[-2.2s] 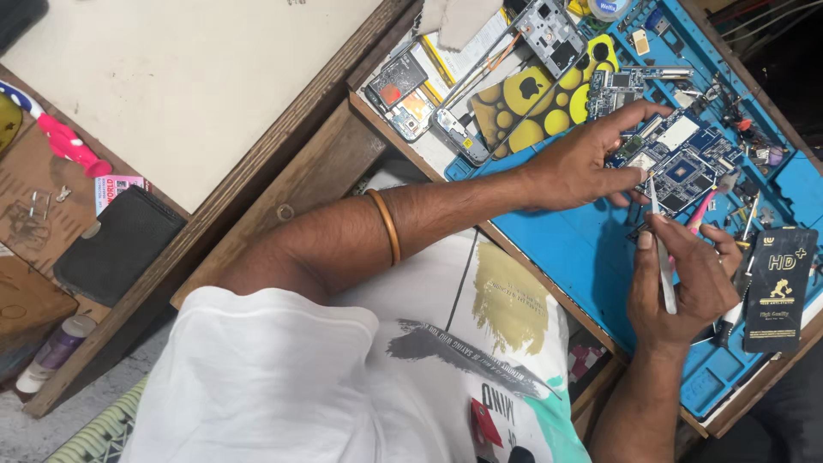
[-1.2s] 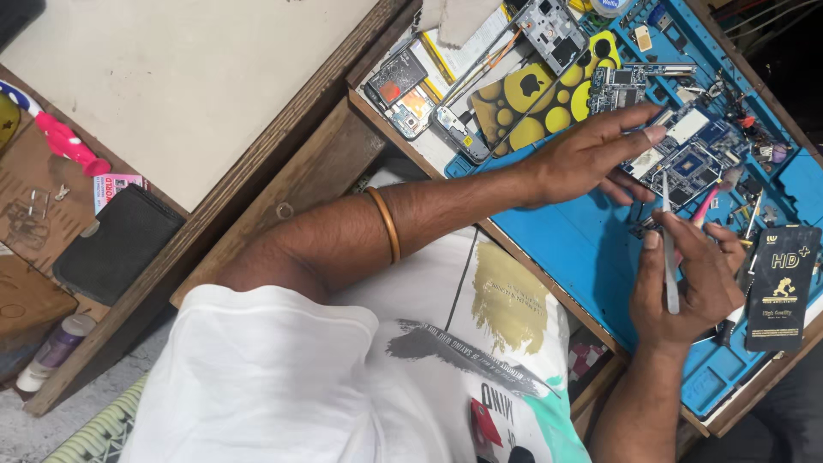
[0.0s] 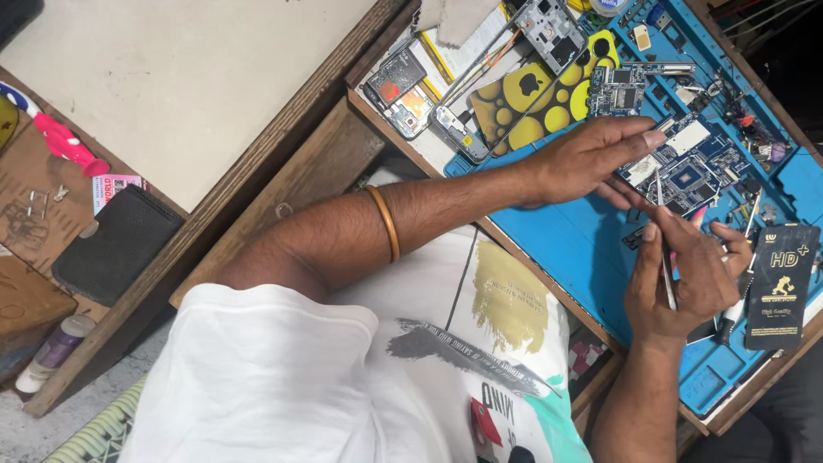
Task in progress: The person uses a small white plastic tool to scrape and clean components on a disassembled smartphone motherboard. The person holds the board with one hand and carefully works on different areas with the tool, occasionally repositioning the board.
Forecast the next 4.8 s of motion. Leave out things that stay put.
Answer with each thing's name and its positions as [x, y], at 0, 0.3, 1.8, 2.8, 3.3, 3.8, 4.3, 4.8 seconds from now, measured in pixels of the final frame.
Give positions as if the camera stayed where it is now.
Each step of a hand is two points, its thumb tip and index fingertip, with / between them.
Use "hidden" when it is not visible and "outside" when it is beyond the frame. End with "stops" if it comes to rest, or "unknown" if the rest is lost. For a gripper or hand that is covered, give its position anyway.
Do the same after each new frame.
blue motherboard with white shields: [683, 167] [682, 170] [682, 179] [678, 191] [676, 192] [670, 185] stops
silvery white tweezers: [665, 242] [667, 245] [678, 233] [680, 238] [678, 238] [761, 251] [719, 249] [718, 250]
left hand: [656, 136]/[652, 165] [653, 140]/[666, 159] [655, 174]/[670, 128] [655, 183]/[681, 144] [654, 182]/[675, 138] [654, 166]/[674, 136] [656, 151]/[677, 127] [655, 152]/[682, 125]
right hand: [658, 224]/[659, 216] [663, 227]/[662, 220] [673, 219]/[674, 213] [670, 222]/[674, 212] [668, 220]/[670, 211] [752, 240]/[765, 223] [708, 222]/[699, 212] [708, 220]/[699, 216]

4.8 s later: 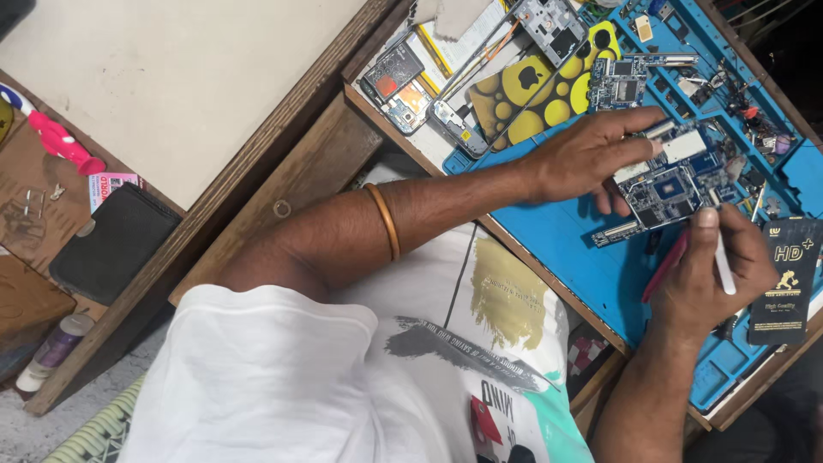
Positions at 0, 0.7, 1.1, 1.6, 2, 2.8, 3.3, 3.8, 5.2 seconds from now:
blue motherboard with white shields: [670, 176] [685, 195] [703, 169] [706, 160] [714, 146] [704, 154] [668, 157] [664, 152] [708, 173]
silvery white tweezers: [720, 247] [747, 259] [735, 257] [737, 256] [728, 253] [713, 248] hidden hidden [700, 261]
gray phone chassis with black square: [550, 27] [550, 27] [550, 27] [550, 27] [550, 27] [550, 27] [550, 27] [550, 27] outside
left hand: [656, 148]/[683, 120] [660, 172]/[694, 136] [656, 131]/[686, 114] [656, 144]/[688, 105] [653, 131]/[681, 93] [656, 126]/[670, 109] [712, 321]/[739, 319] [710, 333]/[716, 329] [532, 128]/[595, 15]
right hand: [710, 217]/[701, 213] [756, 219]/[725, 230] [730, 223]/[711, 225] [739, 219]/[712, 219] [722, 224]/[706, 216] [702, 222]/[688, 229] [657, 224]/[662, 219] [636, 212]/[660, 232] [699, 222]/[672, 237]

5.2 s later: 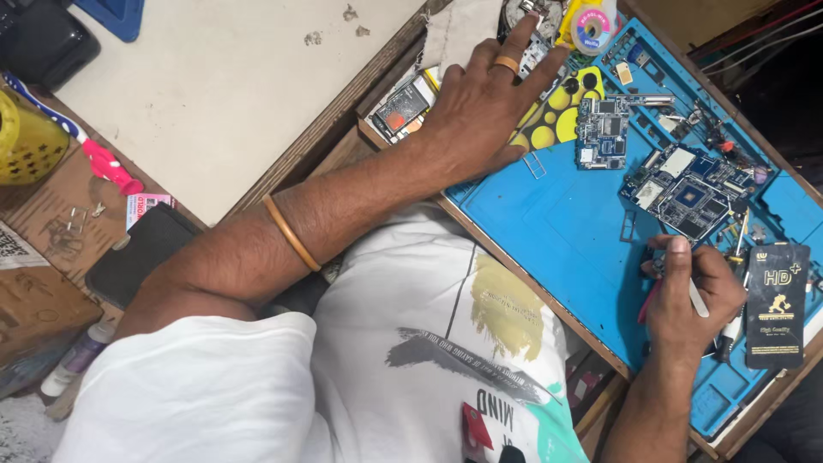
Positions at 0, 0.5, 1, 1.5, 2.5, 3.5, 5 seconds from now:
blue motherboard with white shields: [688, 190] [686, 190] [688, 190] [686, 190] [663, 210] [646, 205] [646, 205]
blue motherboard with black chips and long arm: [604, 130] [604, 130] [604, 130] [604, 130] [604, 130] [640, 174] [635, 154]
silvery white tweezers: [684, 277] [684, 276] [685, 276] [685, 277] [711, 295] [678, 273] [657, 255]
yellow dotted phone back cover: [547, 113] [537, 116] [543, 107] [542, 106] [524, 93] stops
gray phone chassis with black square: [534, 22] [547, 34] [552, 33] [552, 35] [548, 45] stops
left hand: [518, 149]/[567, 47] [509, 95]/outside [546, 149]/[559, 85] [543, 142]/[571, 94] [582, 155]/[605, 109] [639, 186]/[643, 167] [630, 159]/[646, 131]
right hand: [681, 238]/[657, 253] [679, 236]/[657, 254] [681, 242]/[658, 261] [679, 242]/[659, 266] [699, 254]/[674, 260] [662, 235]/[651, 243] [655, 237]/[659, 229]

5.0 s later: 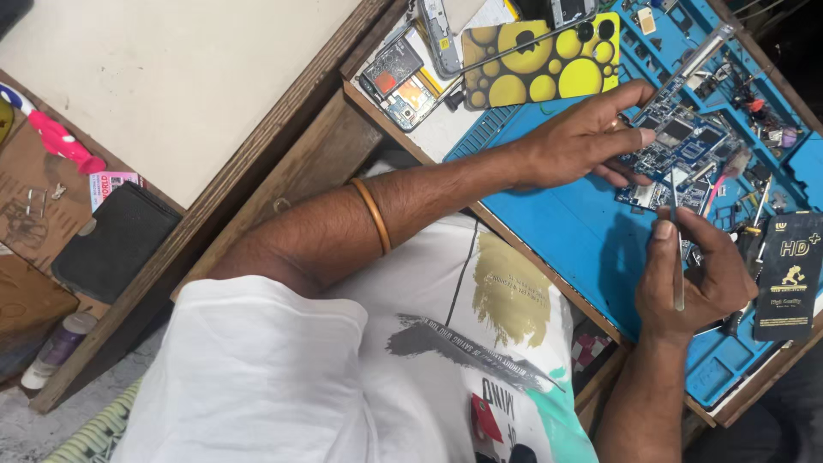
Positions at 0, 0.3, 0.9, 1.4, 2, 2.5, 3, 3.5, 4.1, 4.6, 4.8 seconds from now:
blue motherboard with black chips and long arm: [674, 136] [671, 139] [662, 157] [662, 144] [662, 138] [664, 140] [653, 141] [651, 137] [643, 137] [647, 156] [648, 161]
silvery white tweezers: [676, 240] [685, 241] [681, 238] [707, 245] [705, 251] [704, 248] [704, 255] [689, 251] [666, 257] [681, 251] [648, 236]
left hand: [652, 138]/[669, 106] [648, 143]/[665, 114] [655, 162]/[664, 127] [653, 148]/[666, 106] [651, 136]/[664, 89] [653, 138]/[664, 95] [651, 141]/[661, 107] [655, 158]/[665, 130] [654, 158]/[656, 145] [650, 180]/[652, 163] [648, 188]/[650, 170]
right hand: [675, 222]/[679, 213] [681, 215]/[694, 209] [677, 223]/[685, 215] [707, 226]/[716, 221] [702, 227]/[704, 228] [701, 227]/[704, 226] [699, 226]/[701, 225] [678, 226]/[679, 224] [648, 231]/[651, 229] [674, 227]/[681, 220] [641, 211]/[646, 207]

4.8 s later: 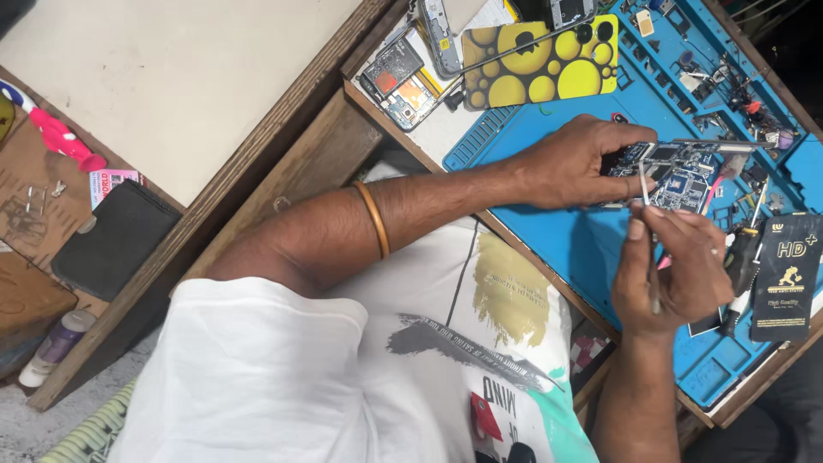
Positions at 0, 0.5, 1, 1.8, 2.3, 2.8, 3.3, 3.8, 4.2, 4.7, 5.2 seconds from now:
blue motherboard with black chips and long arm: [649, 161] [646, 168] [645, 162] [645, 122] [649, 126] [652, 130] [650, 158] [650, 148] [651, 152] [647, 159] [647, 147]
silvery white tweezers: [649, 237] [650, 235] [656, 251] [659, 249] [668, 252] [695, 264] [694, 240] [676, 244] [691, 244] [662, 231] [654, 238]
left hand: [650, 188]/[651, 170] [643, 194]/[668, 151] [651, 186]/[660, 154] [659, 133]/[668, 107] [660, 139]/[669, 110] [662, 148]/[669, 124] [648, 191]/[667, 156] [643, 195]/[663, 146] [644, 198]/[661, 155] [633, 198]/[674, 132] [639, 191]/[672, 122]
right hand: [643, 212]/[648, 208] [644, 215]/[648, 208] [650, 221]/[653, 219] [645, 221]/[652, 218] [654, 222]/[658, 216] [674, 228]/[680, 221] [687, 221]/[696, 203] [669, 220]/[674, 210] [680, 219]/[691, 208] [661, 217]/[661, 205] [651, 222]/[645, 213]

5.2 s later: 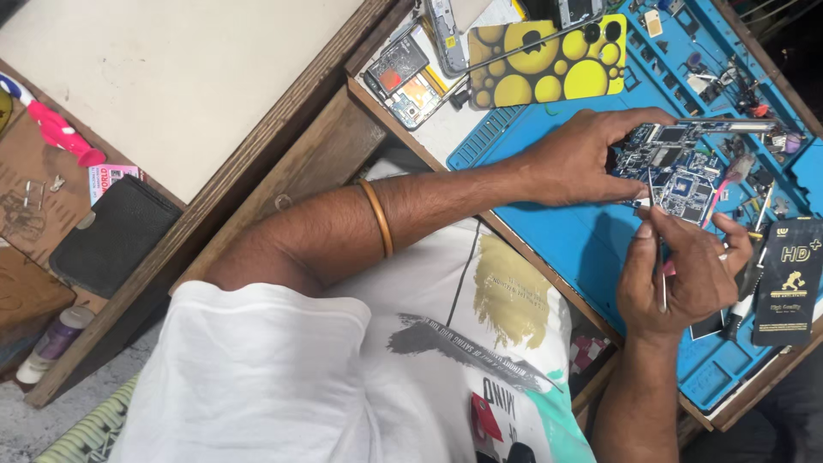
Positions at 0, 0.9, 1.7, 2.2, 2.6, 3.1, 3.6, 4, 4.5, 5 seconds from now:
blue motherboard with black chips and long arm: [651, 149] [656, 159] [650, 178] [649, 179] [653, 172] [657, 158] [653, 152] [650, 161] [656, 141] [652, 177]
silvery white tweezers: [657, 240] [698, 247] [680, 253] [704, 260] [713, 254] [684, 250] [679, 255] [657, 239] [704, 259] [761, 248]
left hand: [643, 193]/[677, 125] [644, 202]/[675, 150] [633, 209]/[674, 158] [631, 212]/[674, 167] [641, 211]/[679, 158] [647, 200]/[677, 154] [642, 196]/[681, 125] [641, 204]/[685, 128] [659, 176]/[684, 104] [662, 189]/[658, 175]
right hand: [654, 224]/[649, 215] [692, 225]/[699, 217] [666, 223]/[676, 221] [688, 227]/[694, 228] [702, 221]/[704, 223] [670, 216]/[673, 220] [672, 224]/[674, 223] [654, 215]/[654, 214] [698, 225]/[708, 215] [752, 229]/[764, 204]

